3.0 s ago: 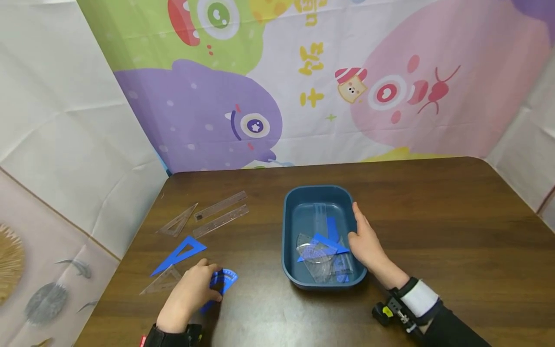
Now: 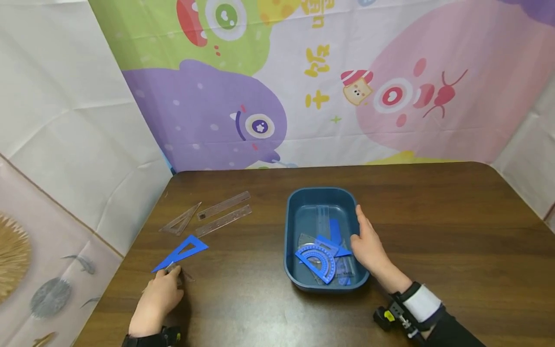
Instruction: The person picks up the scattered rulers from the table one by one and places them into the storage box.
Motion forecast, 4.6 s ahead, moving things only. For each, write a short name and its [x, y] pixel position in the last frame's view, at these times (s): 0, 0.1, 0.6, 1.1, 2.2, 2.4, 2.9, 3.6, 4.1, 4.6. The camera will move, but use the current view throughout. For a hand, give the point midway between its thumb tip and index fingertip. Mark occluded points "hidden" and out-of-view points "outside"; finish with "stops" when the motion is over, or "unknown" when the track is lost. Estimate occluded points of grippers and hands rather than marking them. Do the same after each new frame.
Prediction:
wide clear set square: hidden [179, 277] [185, 276] [180, 256] [312, 257] [307, 259] [312, 266] stops
long blue set square: [184, 252] [184, 252] [184, 252] [184, 252] [184, 252] [184, 252] [186, 252] [192, 248] [188, 239] [282, 231]

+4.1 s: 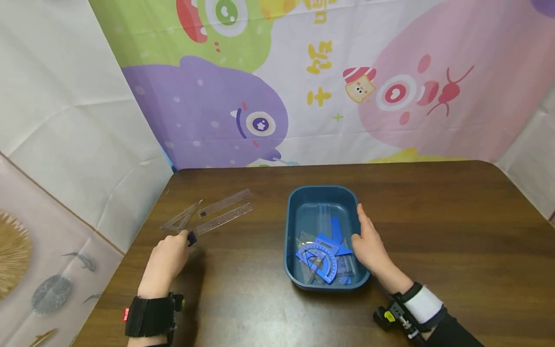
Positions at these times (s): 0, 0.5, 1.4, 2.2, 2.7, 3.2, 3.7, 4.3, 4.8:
long blue set square: [190, 238] [283, 230] [302, 257] stops
clear straight ruler: [225, 219] [225, 219] [225, 219] [229, 220] [230, 218] [247, 201] [315, 248] [312, 252] [312, 252]
left hand: [192, 238] [284, 232] [288, 224] [225, 226] [223, 224] [246, 202] [308, 225] [305, 229] [238, 199]

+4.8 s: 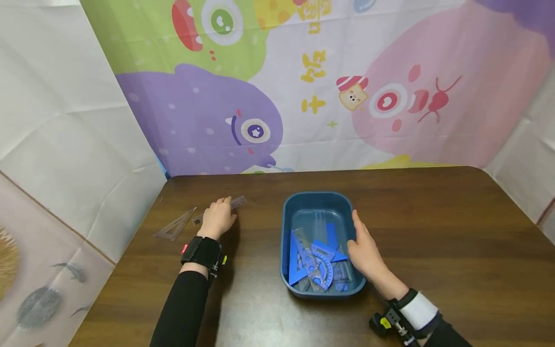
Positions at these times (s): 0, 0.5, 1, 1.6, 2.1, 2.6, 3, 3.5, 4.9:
clear straight ruler with dark label: [220, 209] [230, 214] [246, 196] [305, 240] [307, 258] stops
narrow clear set square: [175, 227] [175, 227] [175, 227] [175, 227] [175, 227] [186, 217] [185, 222] [183, 221] [314, 252]
left hand: [233, 205] [228, 217] [245, 203] [304, 247] [285, 227] [191, 212] [184, 226] [179, 228] [312, 252]

